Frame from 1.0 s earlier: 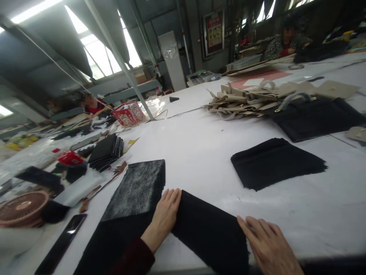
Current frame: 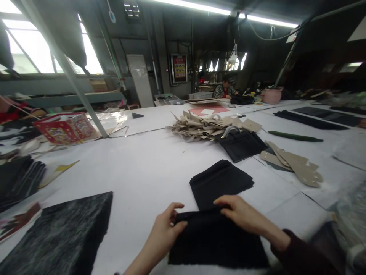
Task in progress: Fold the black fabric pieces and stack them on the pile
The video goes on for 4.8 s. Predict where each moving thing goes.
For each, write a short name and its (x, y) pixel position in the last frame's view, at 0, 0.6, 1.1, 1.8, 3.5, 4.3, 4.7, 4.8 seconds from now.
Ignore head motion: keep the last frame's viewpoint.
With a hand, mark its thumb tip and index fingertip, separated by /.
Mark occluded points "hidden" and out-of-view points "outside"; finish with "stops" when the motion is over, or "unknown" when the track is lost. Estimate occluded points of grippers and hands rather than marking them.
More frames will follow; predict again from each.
black fabric piece: (216, 238) (219, 206) (221, 184) stops
left hand: (184, 222)/(184, 208) (178, 201)/(175, 192) outside outside unknown

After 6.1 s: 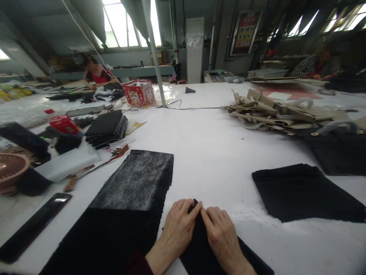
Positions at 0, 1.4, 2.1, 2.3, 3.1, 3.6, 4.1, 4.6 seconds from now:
black fabric piece: (203, 251) outside outside outside outside outside outside outside
left hand: (191, 215)/(202, 204) (193, 219)/(205, 205) (201, 230)/(217, 218) (204, 235)/(223, 224) (216, 244)/(239, 238) (226, 256)/(253, 253) (227, 257)/(264, 261) (209, 223)/(216, 220)
right hand: (209, 218)/(200, 208) (216, 224)/(209, 217) (237, 245)/(226, 232) (241, 250)/(230, 236) (260, 269)/(246, 254) outside/(257, 264) outside outside

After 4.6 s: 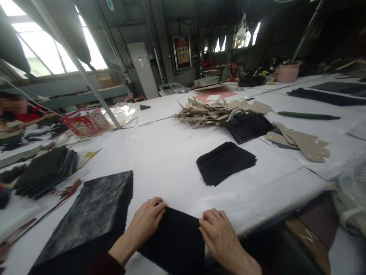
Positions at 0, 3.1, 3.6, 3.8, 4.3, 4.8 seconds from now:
black fabric piece: (174, 241) (225, 161) stops
black fabric piece: (83, 261) hidden (173, 234) (166, 236) (160, 235) (160, 233)
right hand: (202, 226)/(198, 226) (126, 209)/(127, 218) (161, 203)/(162, 204) (159, 202)/(156, 203) (159, 207)/(152, 203) (159, 207)/(152, 204)

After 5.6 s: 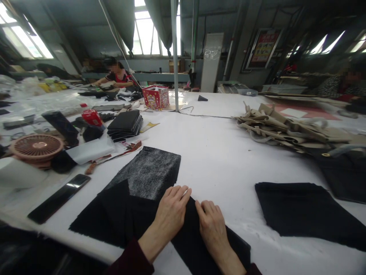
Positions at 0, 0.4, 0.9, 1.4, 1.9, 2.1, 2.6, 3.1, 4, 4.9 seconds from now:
black fabric piece: (194, 237) (196, 243) (197, 252) (203, 258) (210, 260) (210, 259) (213, 261) (217, 264) (219, 265) (246, 245)
left hand: (184, 201)/(192, 191) (183, 209)/(195, 199) (184, 212)/(198, 201) (190, 216)/(205, 207) (194, 220)/(212, 215) (196, 221)/(216, 215) (202, 228)/(223, 223) (205, 232)/(229, 230) (207, 237)/(236, 237) unknown
right hand: (202, 211)/(195, 202) (203, 211)/(196, 203) (210, 219)/(203, 209) (218, 227)/(210, 216) (228, 237)/(219, 226) (232, 239)/(222, 230) (241, 250)/(230, 236) (245, 256)/(239, 246) (251, 262)/(244, 242) (268, 264)/(261, 249)

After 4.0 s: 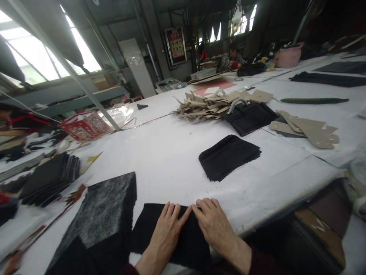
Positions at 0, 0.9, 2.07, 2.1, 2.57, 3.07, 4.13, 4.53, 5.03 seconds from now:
black fabric piece: (178, 237) (198, 208) (228, 156) stops
black fabric piece: (86, 258) hidden outside outside outside outside hidden (103, 269) (182, 227)
right hand: (201, 215)/(193, 206) (216, 207)/(210, 200) unknown

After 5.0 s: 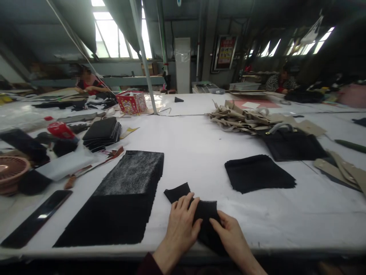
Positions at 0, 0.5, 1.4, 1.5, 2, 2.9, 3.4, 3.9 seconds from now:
black fabric piece: (203, 215) (199, 214) (198, 218) (200, 220) (201, 220) (192, 210) (190, 208) (189, 207)
left hand: (198, 219)/(201, 200) (184, 186)/(184, 178) (158, 207)/(168, 201) (172, 209)/(179, 202) (191, 203)/(195, 196) (187, 189)/(192, 185) (186, 189)/(192, 181) (185, 189)/(191, 181)
right hand: (208, 218)/(205, 214) (216, 220)/(211, 207) (221, 220)/(217, 213) (223, 224)/(218, 218) (206, 190)/(205, 190) (197, 188)/(193, 184) (196, 190)/(190, 183) (195, 190)/(190, 184)

